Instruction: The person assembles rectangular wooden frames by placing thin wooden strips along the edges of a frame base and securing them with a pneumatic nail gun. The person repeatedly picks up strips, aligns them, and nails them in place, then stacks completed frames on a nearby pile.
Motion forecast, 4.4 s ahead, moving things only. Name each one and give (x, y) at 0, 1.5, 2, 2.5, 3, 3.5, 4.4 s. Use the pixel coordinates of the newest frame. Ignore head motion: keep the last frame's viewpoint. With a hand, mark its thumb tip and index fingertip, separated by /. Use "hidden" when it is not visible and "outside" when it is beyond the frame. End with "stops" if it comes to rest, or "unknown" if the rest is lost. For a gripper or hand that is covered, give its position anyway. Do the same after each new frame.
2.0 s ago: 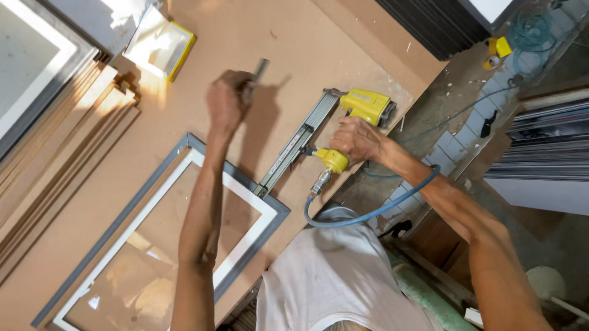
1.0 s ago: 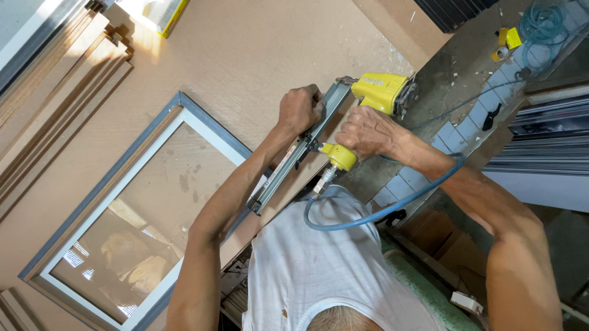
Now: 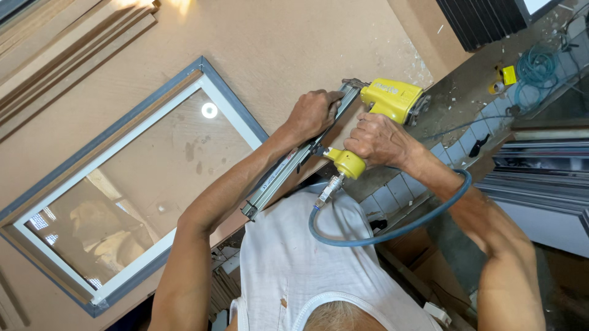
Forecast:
yellow pneumatic nail gun: (359, 127) (232, 91) (96, 185) (77, 221) (76, 219) (85, 199) (74, 215)
left hand: (339, 104)/(342, 94) (88, 232)/(69, 240) (98, 255)/(87, 257) (102, 256)/(84, 260) stops
right hand: (353, 154)/(363, 148) (248, 102)/(260, 102) (124, 184)/(115, 182) (102, 213)/(96, 217) (102, 209)/(96, 215) (116, 194)/(108, 197) (103, 210)/(98, 212)

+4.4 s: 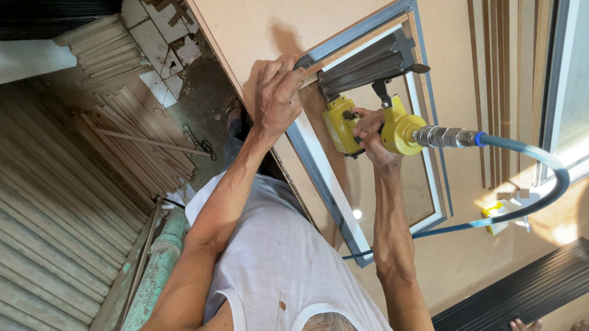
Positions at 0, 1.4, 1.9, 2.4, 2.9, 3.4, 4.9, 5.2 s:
yellow pneumatic nail gun: (370, 101) (389, 302) (393, 300) (393, 308) (394, 317) (387, 315) (383, 314) (376, 309)
gray picture frame with white border: (370, 136) (402, 109) (454, 220) (379, 190) stops
long thin wooden strip: hidden hidden hidden (471, 98) (471, 98) (465, 101) (402, 158) (403, 158)
left hand: (297, 83)/(301, 70) outside (492, 272)/(488, 270) (472, 144)/(494, 147) (443, 134)/(473, 104) (450, 113)/(467, 97) (405, 173)/(414, 180) (408, 175)/(417, 181)
right hand: (365, 131)/(371, 137) (386, 305)/(390, 309) (389, 303)/(394, 307) (393, 311)/(398, 316) (397, 318)/(401, 325) (384, 316)/(389, 322) (381, 317)/(390, 325) (381, 312)/(386, 321)

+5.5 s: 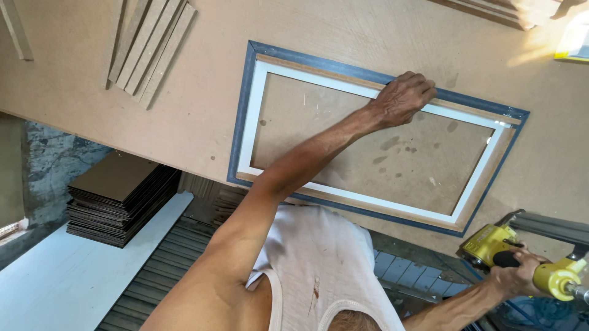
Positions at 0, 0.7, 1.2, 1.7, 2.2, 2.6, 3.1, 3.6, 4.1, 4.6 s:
yellow pneumatic nail gun: (525, 250) (504, 187) (493, 174) (472, 171) (441, 152) (419, 149) (356, 125) (360, 137) (400, 120) (378, 98)
long thin wooden strip: (387, 89) (377, 96) (375, 97) (373, 96) (369, 93) (375, 90) (376, 89) (377, 90) (378, 75) (378, 75)
short wooden strip: hidden hidden hidden hidden hidden hidden hidden hidden (167, 26) (202, 58)
left hand: (418, 97)/(431, 91) (411, 104)/(420, 103) (412, 106)/(422, 105) (411, 105)/(424, 102) (383, 96)/(394, 93) (382, 90)/(391, 88) (316, 77)/(326, 75) (317, 82)/(330, 78) (187, 46)/(180, 37) unknown
right hand: (530, 255)/(552, 259) (492, 204)/(504, 204) (483, 188)/(490, 188) (462, 186)/(467, 186) (429, 167)/(432, 173) (408, 167)/(416, 163) (348, 144)/(353, 137) (351, 155)/(359, 150) (398, 139)/(405, 131) (378, 114)/(384, 106)

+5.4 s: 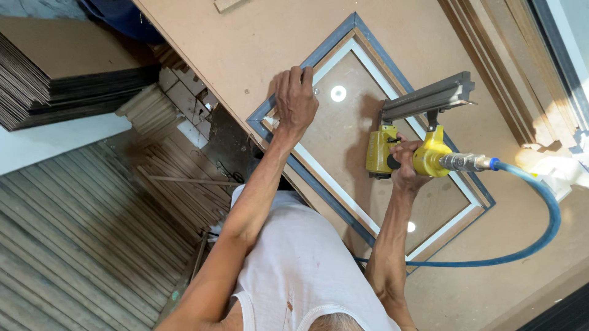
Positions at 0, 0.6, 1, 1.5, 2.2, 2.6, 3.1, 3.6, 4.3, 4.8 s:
yellow pneumatic nail gun: (412, 133) (384, 69) (384, 69) (355, 100) (339, 109) (413, 192) (450, 315) (463, 298) stops
gray picture frame with white border: (373, 147) (373, 147) (373, 147) (373, 147) (373, 147) (371, 147) (376, 166) (410, 151) hidden hidden
long thin wooden strip: (423, 120) (423, 120) (423, 120) (423, 120) (423, 120) (420, 118) (424, 124) (481, 93) hidden hidden
short wooden strip: (308, 75) (318, 80) (319, 82) (316, 79) (314, 78) (314, 74) (297, 71) (343, 68) hidden hidden
left hand: (303, 84)/(308, 69) (311, 87)/(314, 74) (312, 88)/(315, 77) (299, 99)/(302, 86) (290, 105)/(291, 101) (284, 108)/(283, 98) (285, 101)/(291, 79) (321, 121)/(332, 79) unknown
right hand: (405, 148)/(412, 145) (394, 102)/(397, 102) (399, 99)/(401, 98) (371, 129)/(372, 127) (354, 134)/(357, 135) (410, 212)/(417, 208) (458, 328)/(455, 325) (410, 237)/(408, 214) unknown

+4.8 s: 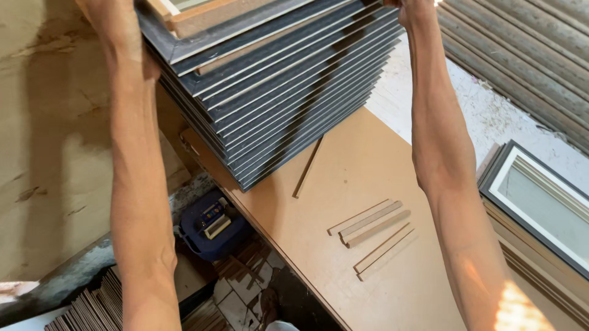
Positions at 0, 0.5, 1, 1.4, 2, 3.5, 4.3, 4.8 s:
gray picture frame with white border: (257, 20) (226, 18) hidden hidden hidden hidden hidden hidden
gray picture frame with white border: (548, 204) (548, 204) (548, 204) (548, 204) (542, 236) outside stops
long thin wooden strip: hidden hidden hidden hidden hidden (531, 281) outside outside

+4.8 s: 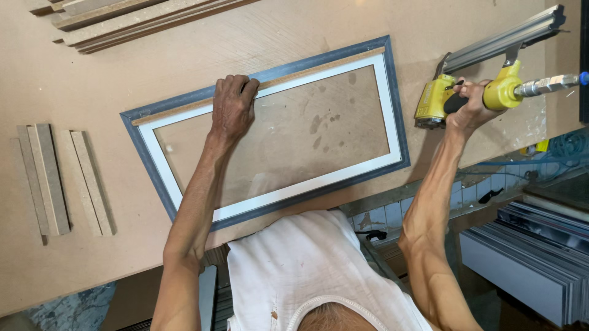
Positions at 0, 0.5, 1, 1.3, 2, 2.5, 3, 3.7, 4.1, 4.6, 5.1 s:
yellow pneumatic nail gun: (474, 81) (463, 80) (392, 87) (396, 89) (329, 104) (328, 106) (242, 129) (243, 126) (262, 113) (238, 112) (238, 107)
long thin wooden strip: (260, 86) (259, 87) (253, 90) (253, 92) (254, 89) (253, 87) (245, 87) (250, 86) (243, 84) stops
short wooden strip: (92, 183) (92, 183) (92, 183) (92, 183) (92, 183) (92, 183) (92, 183) (92, 183) (92, 183) (82, 192) (155, 167)
left hand: (254, 91)/(256, 84) (296, 78)/(300, 71) (297, 78)/(301, 74) (298, 79)/(302, 75) (272, 84)/(276, 79) (273, 79)/(277, 77) (200, 98)/(206, 96) (210, 95)/(218, 89) (126, 160)/(106, 158) (95, 175)/(80, 178) (172, 165)/(166, 162)
right hand: (477, 83)/(492, 78) (465, 85)/(479, 80) (396, 101)/(401, 97) (399, 105)/(405, 101) (338, 121)/(340, 114) (337, 121)/(339, 115) (261, 138)/(260, 134) (266, 139)/(266, 135) (281, 116)/(283, 108) (247, 113)/(248, 106) (250, 107)/(251, 98)

